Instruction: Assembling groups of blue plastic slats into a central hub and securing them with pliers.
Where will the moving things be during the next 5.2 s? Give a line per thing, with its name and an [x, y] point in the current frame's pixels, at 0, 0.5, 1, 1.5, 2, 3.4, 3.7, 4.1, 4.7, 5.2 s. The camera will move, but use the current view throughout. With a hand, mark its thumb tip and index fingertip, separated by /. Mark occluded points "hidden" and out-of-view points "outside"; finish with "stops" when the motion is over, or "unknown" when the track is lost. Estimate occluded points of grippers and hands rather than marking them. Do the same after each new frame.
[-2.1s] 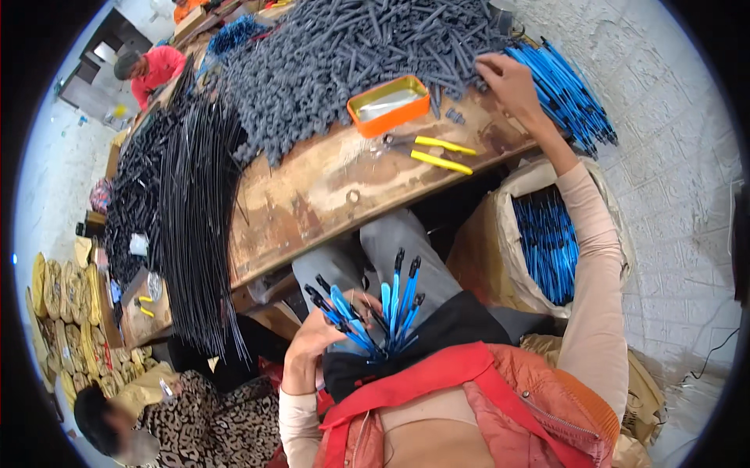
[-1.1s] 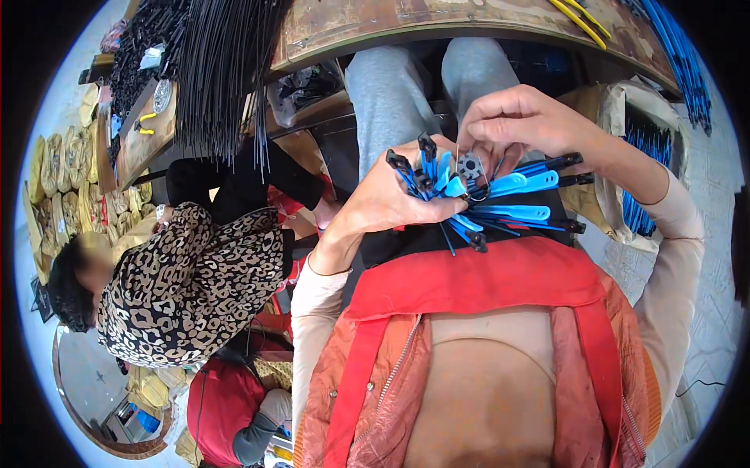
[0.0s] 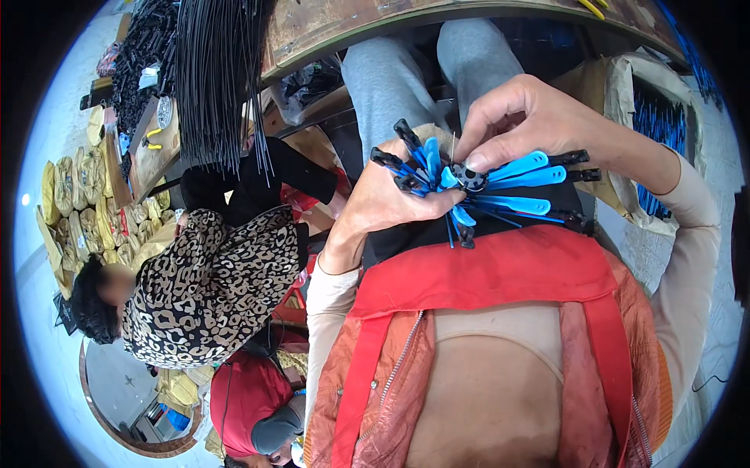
bundle of blue plastic slats: [478, 193] [470, 190] [454, 169] [487, 197] [501, 199] [440, 119] [460, 121] [460, 121] [476, 149] [470, 156]
gray plastic hub: [469, 177] [459, 176] [452, 161] [480, 185] [498, 190] [437, 103] [451, 105] [450, 119] [467, 140] [461, 151]
left hand: [459, 201]/[450, 167] [450, 199]/[440, 172] [448, 189]/[435, 158] [445, 197]/[452, 175] [472, 198]/[469, 184] [451, 155]/[413, 124] [452, 133]/[428, 107] [474, 139]/[427, 106] [480, 164]/[461, 130] [479, 174]/[463, 147]
right hand: [477, 173]/[461, 160] [461, 170]/[451, 164] [450, 188]/[447, 144] [485, 213]/[480, 177] [514, 220]/[501, 182] [439, 119]/[440, 77] [450, 124]/[457, 87] [472, 164]/[470, 83] [500, 145]/[477, 133] [477, 174]/[470, 166]

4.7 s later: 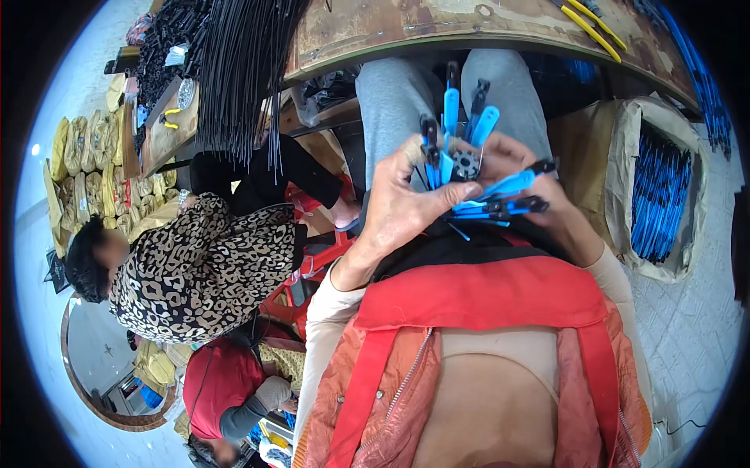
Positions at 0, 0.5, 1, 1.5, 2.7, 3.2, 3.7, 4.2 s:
bundle of blue plastic slats: [471, 173] [465, 179] [471, 174] [455, 142] [455, 194] [450, 179] [432, 178] [420, 180]
gray plastic hub: [464, 164] [458, 174] [464, 169] [450, 142] [446, 188] [439, 169] [423, 166] [414, 170]
yellow-handled pliers: [588, 26] [588, 26] [588, 26] [574, 6] [498, 206] [501, 181] [497, 185] [474, 187]
left hand: [472, 188]/[459, 154] [470, 197]/[458, 170] [475, 185]/[473, 162] [475, 150]/[469, 141] [480, 218]/[478, 181] [470, 196]/[473, 162] [454, 195]/[457, 163] [443, 201]/[445, 170]
right hand: [495, 172]/[475, 158] [470, 197]/[466, 189] [497, 184]/[496, 177] [574, 30]/[583, 11] [524, 216]/[509, 188] [531, 200]/[520, 155] [524, 209]/[515, 175] [483, 204]/[492, 203]

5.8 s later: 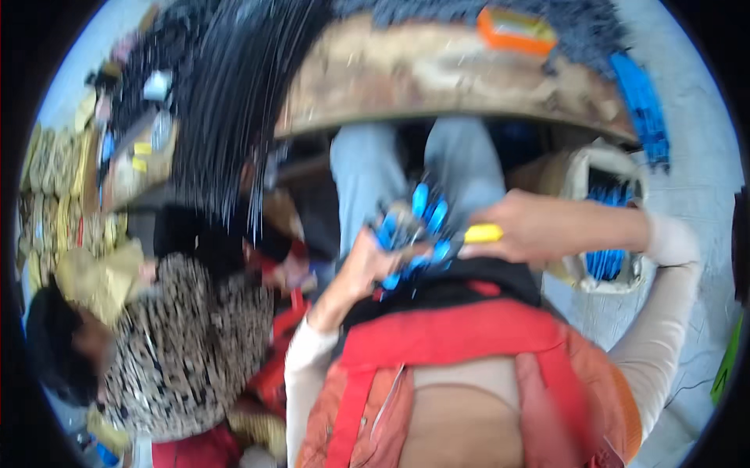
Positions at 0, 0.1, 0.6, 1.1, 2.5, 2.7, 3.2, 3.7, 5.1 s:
bundle of blue plastic slats: [412, 240] [417, 241] [355, 229] [531, 147] hidden hidden hidden hidden hidden
yellow-handled pliers: [478, 234] [471, 239] [473, 148] [527, 98] stops
bundle of blue plastic slats: hidden hidden hidden hidden hidden hidden hidden [613, 206] [569, 201]
left hand: [439, 250]/[429, 235] [428, 261]/[420, 247] [352, 196]/[341, 178] [545, 115]/[503, 57] [693, 315]/[687, 322] [695, 332]/[693, 340] [580, 218]/[579, 216] [622, 195]/[625, 172] [574, 188]/[575, 182]
right hand: [479, 257]/[488, 239] [476, 265]/[473, 243] [471, 175]/[473, 151] [571, 178]/[546, 129] [619, 218]/[619, 213] [599, 235]/[604, 230] [611, 237]/[614, 236] [603, 230]/[607, 220] [604, 230]/[605, 230]

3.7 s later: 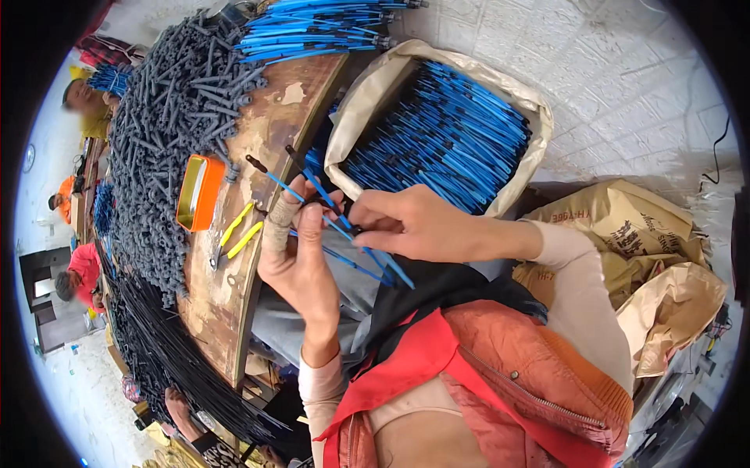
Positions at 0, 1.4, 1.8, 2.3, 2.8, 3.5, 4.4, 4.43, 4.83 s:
bundle of blue plastic slats: [334, 222] [327, 261] [316, 214] [328, 230] [348, 268] [340, 242] [310, 258] [302, 262] [327, 263]
hinged blue plastic slat: hidden hidden [355, 175] [345, 221] hidden hidden hidden hidden hidden
left hand: [317, 207]/[295, 180] [311, 252]/[313, 237] [321, 193]/[311, 178] [321, 213]/[315, 204] [347, 276]/[345, 260] [318, 223]/[322, 207] [285, 238]/[287, 226] [277, 248]/[280, 235] [331, 253]/[336, 238]
right hand: [364, 248]/[361, 225] [452, 130]/[456, 126] [375, 168]/[369, 159] [358, 231]/[352, 217] [403, 220]/[396, 216] [470, 128]/[469, 118] [411, 197]/[405, 187] [426, 166]/[424, 157] [476, 120]/[483, 114]

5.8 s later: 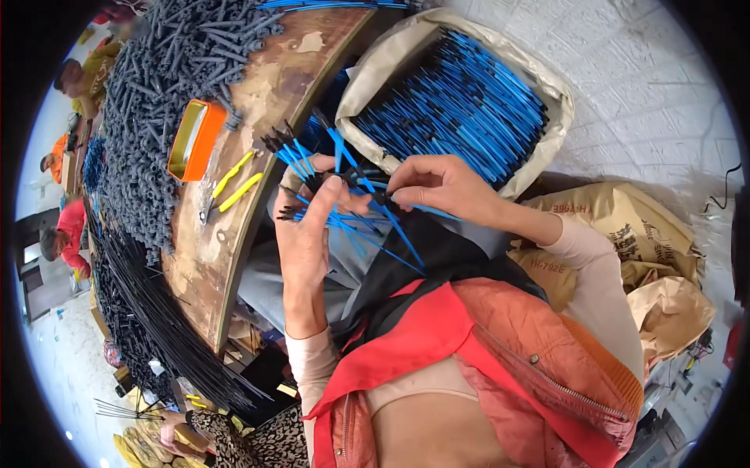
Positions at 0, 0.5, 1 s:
bundle of blue plastic slats: [337, 193] [298, 246] [314, 198]
left hand: [335, 181]/[332, 165] [288, 280]/[293, 250] [298, 170]/[301, 156]
right hand: [397, 197]/[388, 191] [435, 125]/[436, 125] [452, 110]/[458, 107]

